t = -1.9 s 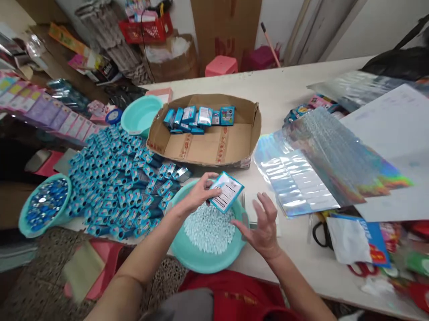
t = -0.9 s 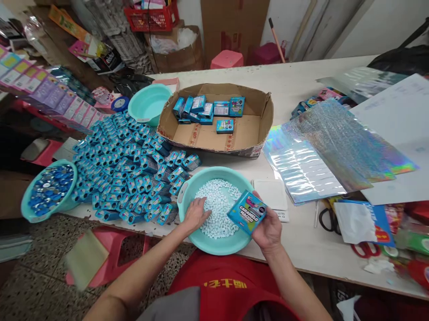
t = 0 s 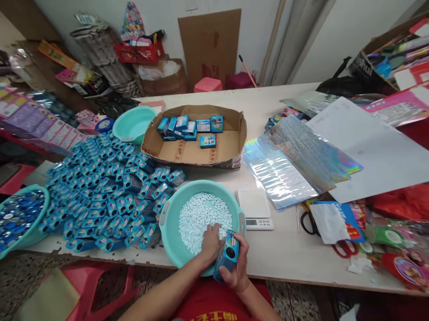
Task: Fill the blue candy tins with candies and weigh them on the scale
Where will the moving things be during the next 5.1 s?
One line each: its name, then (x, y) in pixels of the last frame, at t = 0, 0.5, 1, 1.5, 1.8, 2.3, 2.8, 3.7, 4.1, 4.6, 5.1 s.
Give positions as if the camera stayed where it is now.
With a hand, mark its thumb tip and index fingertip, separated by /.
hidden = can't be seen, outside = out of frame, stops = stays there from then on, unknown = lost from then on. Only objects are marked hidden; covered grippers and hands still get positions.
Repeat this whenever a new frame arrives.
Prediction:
blue candy tin: (228, 255) (235, 228) (213, 228) (214, 223) (214, 223) (216, 228) (218, 228) (225, 221) (212, 232) (213, 230) (214, 226)
left hand: (222, 237)/(220, 228) (202, 212)/(203, 216) (192, 204)/(193, 208) (198, 201)/(198, 203) (197, 198)/(199, 206) (201, 202)/(204, 209) (207, 203)/(210, 209) (203, 234)/(201, 234) (190, 208)/(189, 210) (190, 203)/(190, 206) (196, 199)/(194, 204)
right hand: (222, 268)/(233, 235) (226, 233)/(233, 222) (203, 233)/(207, 224) (205, 230)/(209, 221) (205, 230)/(209, 220) (207, 233)/(211, 222) (211, 232)/(216, 223) (220, 225)/(227, 218) (202, 235)/(205, 226) (204, 234)/(208, 225) (207, 229)/(212, 221)

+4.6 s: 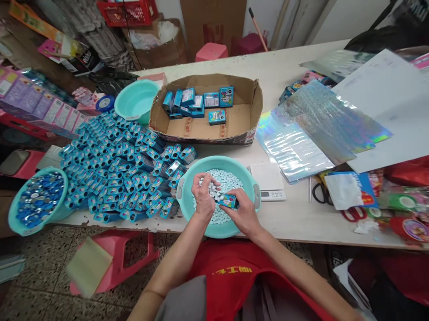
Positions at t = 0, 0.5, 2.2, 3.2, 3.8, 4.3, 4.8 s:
blue candy tin: (227, 201) (227, 197) (271, 170) stops
blue candy tin: (217, 117) (217, 117) (229, 107) (233, 200) (229, 196) (225, 196) (231, 199)
left hand: (209, 173)/(207, 177) (214, 170)/(212, 175) (225, 113)/(222, 113) unknown
right hand: (222, 202)/(225, 194) (224, 198)/(228, 191) (284, 163)/(302, 145) (232, 204)/(237, 195) (226, 200)/(229, 193) (222, 202)/(223, 193) (225, 201)/(227, 192)

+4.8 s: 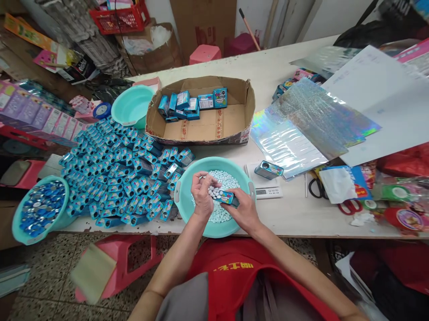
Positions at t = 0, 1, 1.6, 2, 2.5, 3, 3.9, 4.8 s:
blue candy tin: (228, 198) (241, 189) (227, 196) (223, 203) (226, 201) (229, 198) (224, 198) (225, 199)
right hand: (223, 200)/(224, 192) (238, 192)/(245, 185) (226, 198)/(229, 192) (220, 205)/(220, 197) (224, 203)/(225, 196) stops

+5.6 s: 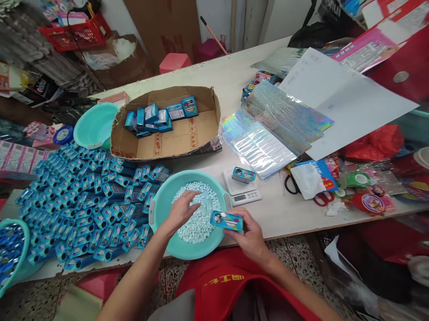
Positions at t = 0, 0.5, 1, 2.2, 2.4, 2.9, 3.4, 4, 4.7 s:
blue candy tin: (244, 176) (217, 160) (215, 210) (192, 195) (193, 165) (189, 166) stops
blue candy tin: (227, 221) (249, 179) (243, 178) (243, 178) (243, 178) (243, 178) (222, 196) (200, 218) (229, 200)
left hand: (200, 200)/(203, 191) (219, 166)/(216, 157) (193, 199)/(201, 191) (192, 202)/(191, 189) (188, 172)/(188, 162) (184, 170)/(185, 165) (205, 220)/(204, 223) (168, 199)/(173, 208) (191, 206)/(188, 202)
right hand: (225, 226)/(230, 213) (246, 182)/(253, 176) (213, 216)/(216, 203) (214, 218)/(219, 201) (244, 209)/(246, 201) (245, 188)/(257, 175) (221, 201)/(224, 189) (196, 222)/(195, 212) (228, 205)/(232, 193)

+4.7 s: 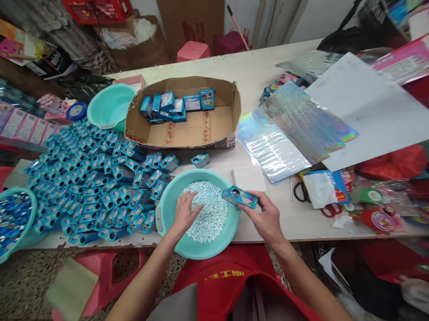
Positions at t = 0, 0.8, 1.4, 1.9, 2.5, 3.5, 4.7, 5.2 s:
blue candy tin: (200, 160) (200, 160) (182, 164) (182, 164) (182, 164) (182, 164) hidden hidden
blue candy tin: (240, 198) (255, 176) (255, 176) (255, 177) (226, 207) (220, 169) (175, 181) (160, 186)
bunch of blue candy tins: (95, 183) (95, 183) (95, 183) (95, 183) (95, 183) (95, 183) (102, 190) (94, 191)
left hand: (200, 199)/(197, 194) (200, 159)/(194, 157) (206, 188)/(205, 187) (210, 233)/(214, 226) (193, 201)/(194, 202) (177, 198)/(177, 191) unknown
right hand: (240, 202)/(245, 192) (277, 198)/(283, 192) (248, 211)/(249, 206) (252, 179)/(262, 169) (224, 212)/(227, 201) (214, 176)/(219, 166) (172, 184)/(163, 162) (153, 183)/(149, 161)

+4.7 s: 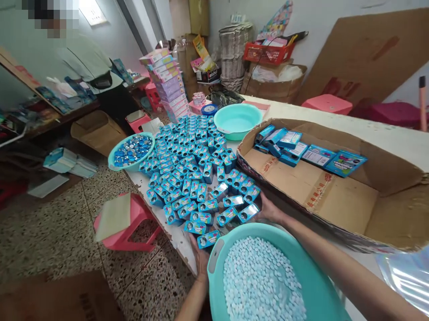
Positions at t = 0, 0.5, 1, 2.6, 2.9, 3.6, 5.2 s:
blue candy tin: (249, 213) (229, 203) hidden hidden hidden hidden hidden
blue candy tin: (290, 140) (290, 140) (290, 140) (308, 150) (325, 166) outside outside
right hand: (249, 217)/(251, 187) (229, 198)/(237, 175) (351, 280)/(347, 269) unknown

